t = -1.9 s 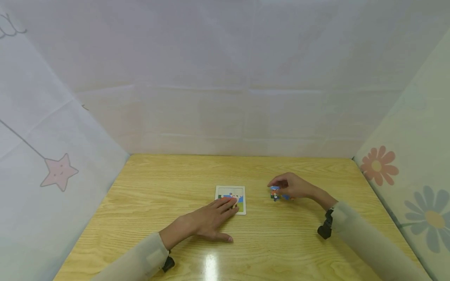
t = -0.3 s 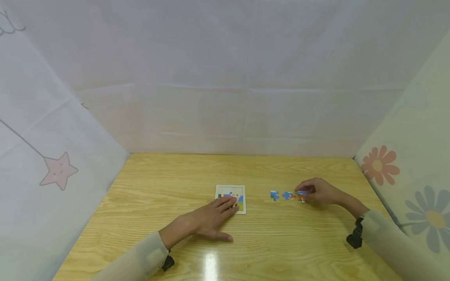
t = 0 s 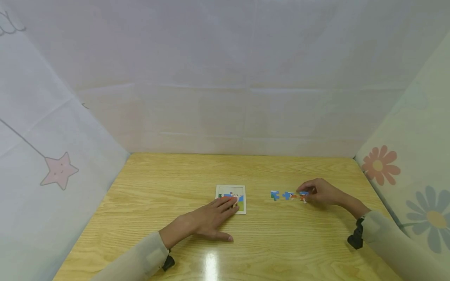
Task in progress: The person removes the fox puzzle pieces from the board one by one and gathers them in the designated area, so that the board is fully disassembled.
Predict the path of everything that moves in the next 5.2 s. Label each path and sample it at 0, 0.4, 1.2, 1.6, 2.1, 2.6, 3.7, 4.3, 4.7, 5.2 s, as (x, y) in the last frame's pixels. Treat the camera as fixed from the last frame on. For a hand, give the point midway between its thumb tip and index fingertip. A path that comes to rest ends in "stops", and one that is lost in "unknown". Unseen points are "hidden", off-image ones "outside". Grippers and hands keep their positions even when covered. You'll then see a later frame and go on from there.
right hand: (295, 195) (295, 195) (295, 196) (289, 192) (270, 191) (249, 191) (223, 192) (218, 193) stops

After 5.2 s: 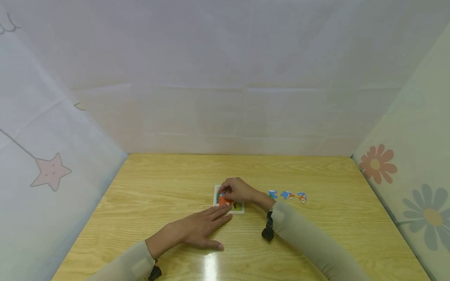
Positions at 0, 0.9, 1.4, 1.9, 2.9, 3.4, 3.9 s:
orange puzzle piece with dark green edge: (221, 199) (221, 199) (224, 196) (231, 196) (250, 198) (260, 201) (270, 205)
right hand: (215, 195) (215, 195) (217, 193) (225, 193) (242, 195) (254, 199) (263, 202)

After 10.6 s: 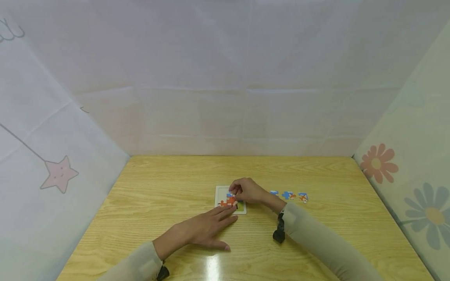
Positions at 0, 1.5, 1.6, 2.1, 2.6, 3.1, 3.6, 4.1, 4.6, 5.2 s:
orange puzzle piece with blue top tab: (231, 198) (240, 195) (242, 195) (251, 198) (260, 200) (270, 202) (278, 203) (285, 207) (289, 208) (291, 208)
right hand: (226, 195) (236, 190) (237, 190) (246, 192) (255, 195) (265, 197) (273, 199) (280, 201) (284, 202) (286, 202)

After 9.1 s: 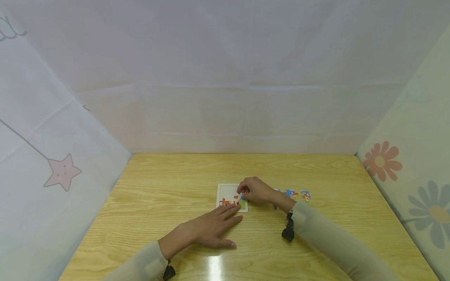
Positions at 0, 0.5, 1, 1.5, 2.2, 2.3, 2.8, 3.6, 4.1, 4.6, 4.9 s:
white and blue puzzle piece with orange tab: (240, 197) (241, 197) (240, 197) (240, 197) (243, 195) (244, 195) (253, 195) (266, 197) (275, 199) (285, 200) (290, 201)
right hand: (234, 195) (234, 195) (233, 194) (233, 195) (237, 192) (238, 192) (246, 192) (259, 195) (269, 196) (278, 198) (283, 198)

